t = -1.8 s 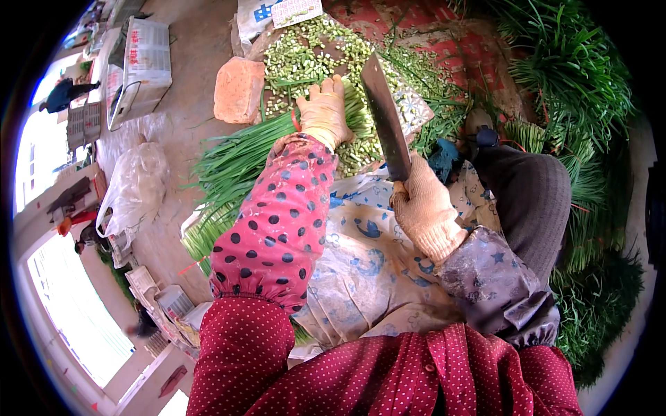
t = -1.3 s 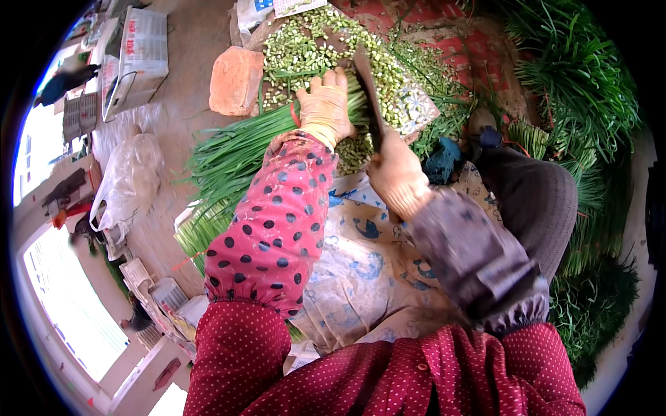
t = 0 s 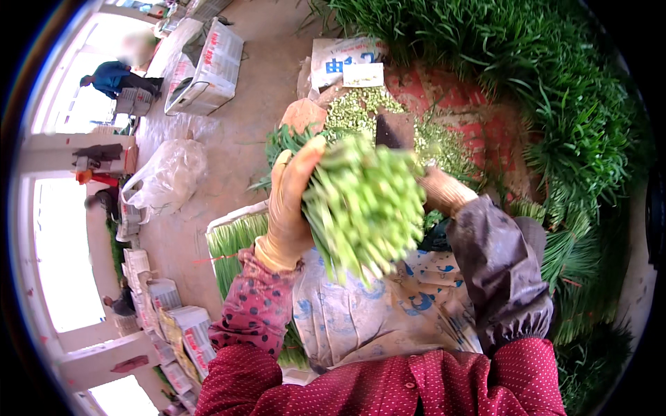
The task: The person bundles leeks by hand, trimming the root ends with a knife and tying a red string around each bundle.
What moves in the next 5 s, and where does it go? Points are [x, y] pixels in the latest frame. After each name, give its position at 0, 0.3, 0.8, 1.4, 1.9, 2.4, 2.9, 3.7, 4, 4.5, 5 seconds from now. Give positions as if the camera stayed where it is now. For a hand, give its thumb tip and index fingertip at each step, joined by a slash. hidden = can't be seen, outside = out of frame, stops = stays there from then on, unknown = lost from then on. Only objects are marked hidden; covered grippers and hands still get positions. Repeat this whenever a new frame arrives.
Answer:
leek bundle tied with red string: [349, 192] [391, 216] [312, 224] [315, 277] [327, 276] [321, 258] [325, 263] [327, 255] [333, 254] [334, 276] [325, 268]
cleaver with wooden handle: [395, 135] [397, 150] [401, 186] stops
left hand: [347, 211]/[336, 168] [355, 254]/[392, 231] [295, 288]/[284, 169] [293, 294]/[298, 262] [318, 257]/[310, 238] [304, 239]/[302, 229] [311, 237]/[307, 227] [310, 234]/[304, 224] [318, 237]/[317, 228] [339, 253]/[333, 239] [321, 257]/[312, 235]
right hand: [401, 178]/[399, 189] [431, 216]/[381, 210] [290, 305]/[304, 253] [348, 308]/[343, 275] [416, 240]/[406, 240] [462, 255]/[457, 242] [343, 301]/[348, 286] [336, 347]/[332, 344] [353, 368]/[347, 365] [326, 320]/[335, 314] [372, 298]/[361, 280]

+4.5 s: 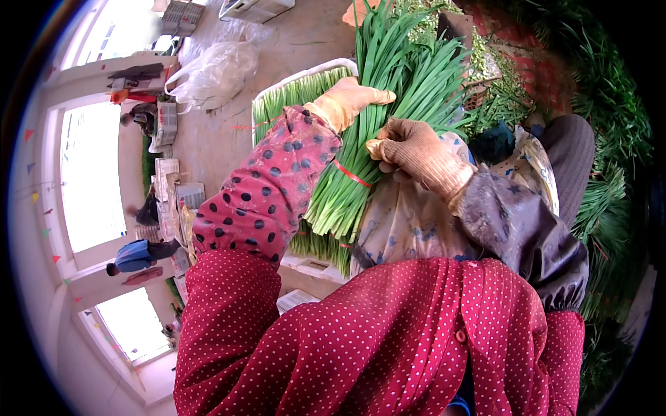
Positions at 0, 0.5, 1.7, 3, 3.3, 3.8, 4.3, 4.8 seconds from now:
leek bundle tied with red string: [383, 112] [373, 110] [380, 104] [390, 105] [397, 106] [387, 106] stops
left hand: [391, 96]/[385, 91] [372, 96]/[364, 79] [364, 98]/[356, 78] [387, 106]/[376, 86] [393, 109]/[383, 88] [384, 105]/[372, 86] [372, 101]/[365, 82] [378, 108]/[364, 87]
right hand: [369, 147]/[379, 149] [419, 154]/[409, 133] [429, 122]/[437, 102] [442, 106]/[447, 90] [451, 93]/[450, 91] [413, 169]/[415, 125] [411, 164]/[410, 124] [426, 122]/[428, 121]

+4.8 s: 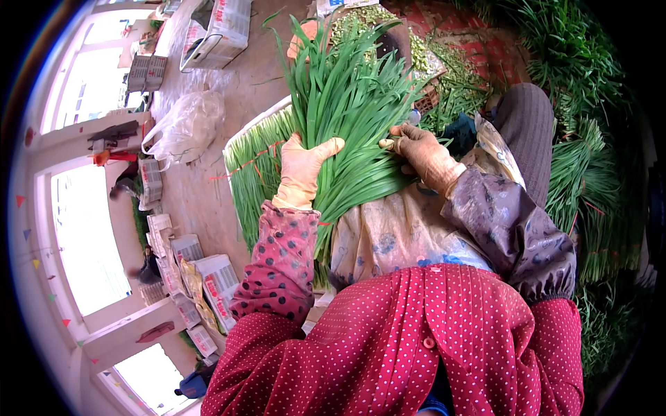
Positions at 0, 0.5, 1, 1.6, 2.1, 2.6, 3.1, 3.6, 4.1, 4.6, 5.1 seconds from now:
leek bundle tied with red string: [349, 137] [362, 137] [355, 110] [351, 112] [354, 128] [339, 137] [339, 136] [354, 132] [353, 124] [352, 118] [354, 136]
single yellowed leek leaf: hidden hidden hidden [368, 131] [438, 136] hidden hidden hidden hidden hidden hidden
left hand: [339, 141]/[324, 123] [358, 149]/[345, 126] [345, 131]/[334, 116] [350, 123]/[335, 108] [343, 123]/[328, 109] [332, 125]/[314, 111] [330, 123]/[310, 111] [338, 142]/[315, 111] [342, 140]/[320, 112] [344, 135]/[336, 117] [341, 136]/[329, 118]
right hand: [386, 141]/[389, 139] [395, 134]/[391, 135] [344, 186]/[336, 177] [348, 141]/[344, 143] [424, 148]/[419, 135] [379, 187]/[364, 163] [366, 165]/[363, 141] [369, 158]/[361, 136] [360, 136]/[361, 136] [352, 162]/[345, 156] [365, 227]/[362, 229]

